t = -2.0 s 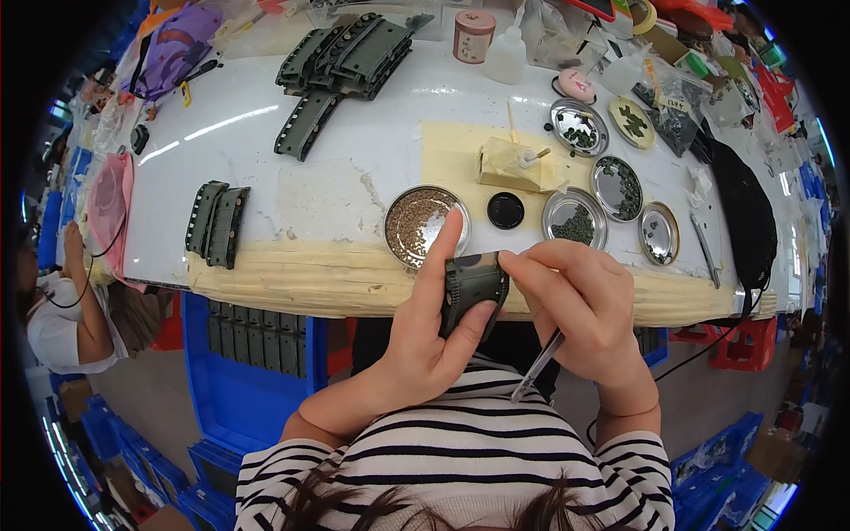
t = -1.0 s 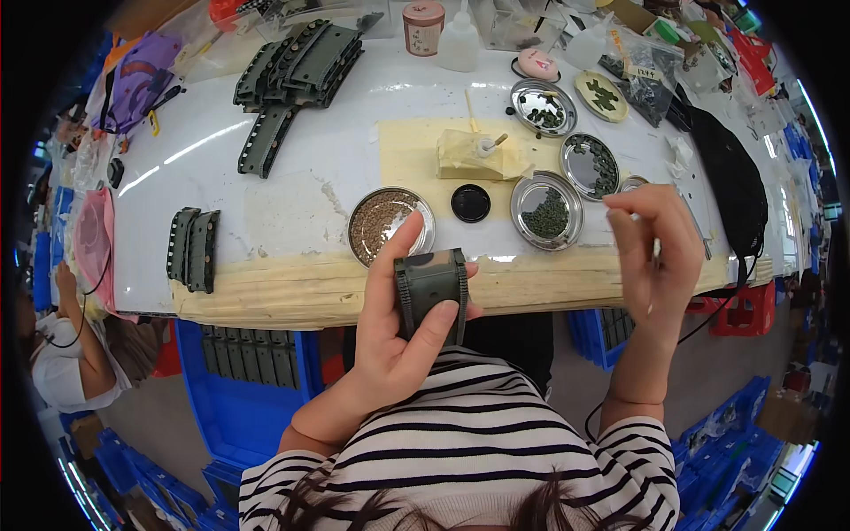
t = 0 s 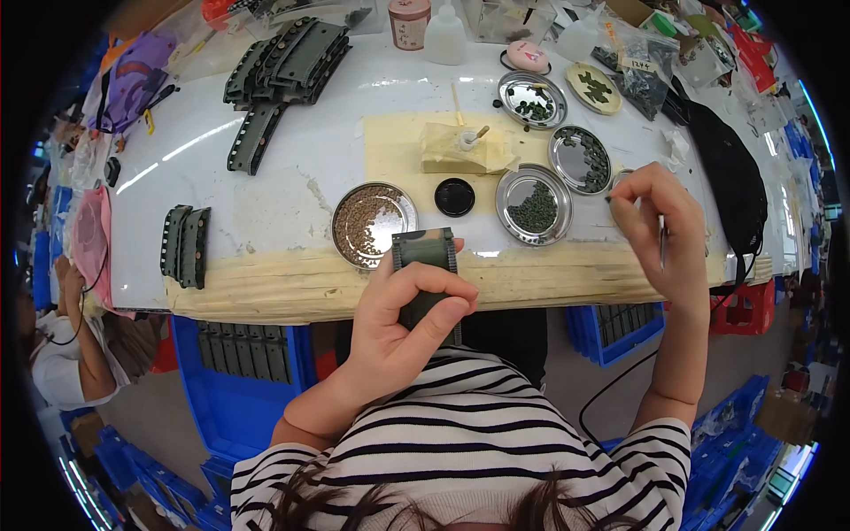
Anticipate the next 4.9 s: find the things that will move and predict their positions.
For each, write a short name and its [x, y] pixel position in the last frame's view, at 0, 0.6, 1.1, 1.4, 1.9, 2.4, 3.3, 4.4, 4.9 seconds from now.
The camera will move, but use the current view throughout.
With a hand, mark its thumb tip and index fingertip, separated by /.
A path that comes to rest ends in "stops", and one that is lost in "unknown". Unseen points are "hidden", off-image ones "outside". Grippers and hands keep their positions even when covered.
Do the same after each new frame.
green camouflage model tank hull: [426, 276] [413, 273] [426, 279] [436, 293] [438, 295] [442, 288] [430, 296] [422, 318] [414, 310]
metal tweezers: [661, 239] [494, 370] [527, 356] [494, 356] [493, 368] [516, 358] [550, 366] [507, 388] [470, 409]
tiny dark model part: [608, 196] [432, 276] [464, 265] [434, 266] hidden hidden hidden hidden hidden
left hand: [453, 303]/[461, 293] [417, 267]/[426, 287] [432, 286]/[416, 221] [452, 309]/[413, 213] [456, 306]/[419, 215] [453, 310]/[427, 217] [439, 312]/[414, 226] [386, 314]/[446, 253] [393, 318]/[436, 251]
right hand: [618, 213]/[618, 202] [474, 296]/[448, 272] [476, 282]/[475, 261] [460, 287]/[456, 259] [469, 296]/[448, 266] [456, 294]/[450, 269] [475, 297]/[473, 269] [445, 333]/[437, 307] [433, 333]/[412, 312]

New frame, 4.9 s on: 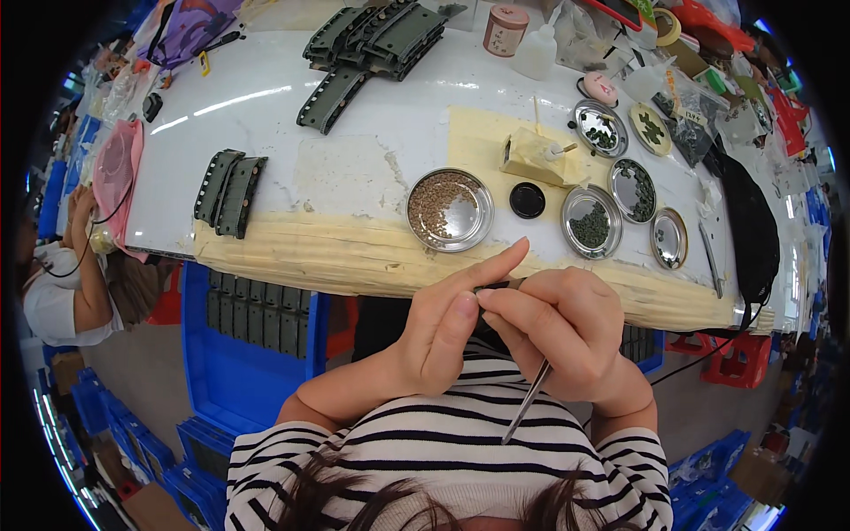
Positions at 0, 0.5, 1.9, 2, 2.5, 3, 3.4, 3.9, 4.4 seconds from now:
green camouflage model tank hull: [487, 295] [471, 268] [483, 287] [482, 286] [486, 261] [480, 263] [481, 265] [491, 253] [475, 263]
metal tweezers: [531, 394] [616, 195] [637, 249] [645, 245] [628, 204] [629, 263] [629, 260] [597, 186] [647, 266]
needle glue applicator with wooden handle: [563, 150] [563, 150] [557, 204] [566, 200] [579, 144] [542, 223] [542, 221] [567, 143] [555, 226]
left hand: [471, 298]/[512, 244] [456, 214]/[505, 219] [466, 223]/[521, 232] [462, 222]/[524, 227] [482, 252]/[500, 217] [505, 283]/[504, 228] [506, 283]/[504, 228] [466, 237]/[504, 220] [499, 276]/[502, 225]
right hand: [500, 319]/[495, 294] [582, 160]/[590, 142] [583, 195]/[570, 191] [594, 188]/[581, 185] [592, 146]/[599, 147] [576, 205]/[558, 202] [576, 201]/[557, 201] [580, 139]/[588, 136] [597, 194]/[578, 192]

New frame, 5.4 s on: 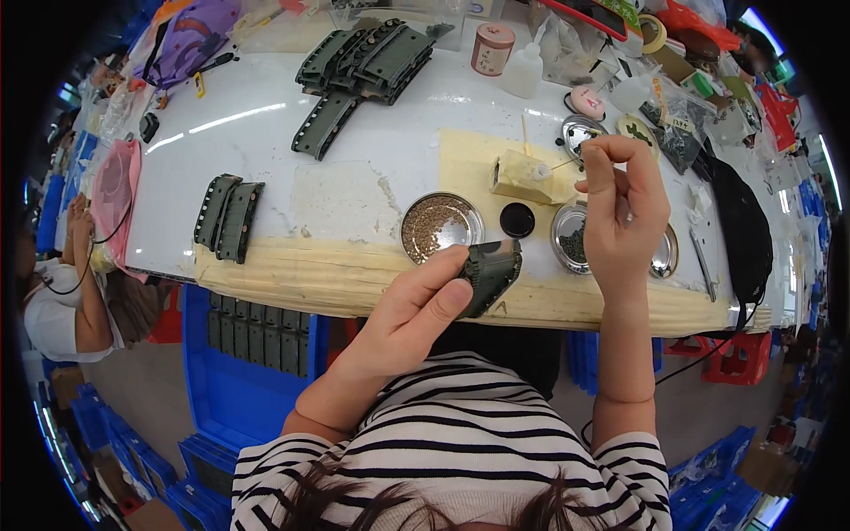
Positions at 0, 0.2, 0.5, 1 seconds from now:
green camouflage model tank hull: [487, 277] [478, 289] [478, 301] [483, 305]
metal tweezers: [627, 212] [578, 196] [570, 198] [616, 342]
needle glue applicator with wooden handle: [567, 162] [550, 166] stops
left hand: [465, 283]/[491, 252] [431, 252]/[501, 254] [433, 259]/[507, 267] [439, 272]/[508, 274]
right hand: [586, 157]/[588, 157] [563, 157]/[570, 153] [552, 167]/[559, 159] [554, 284]/[565, 252]

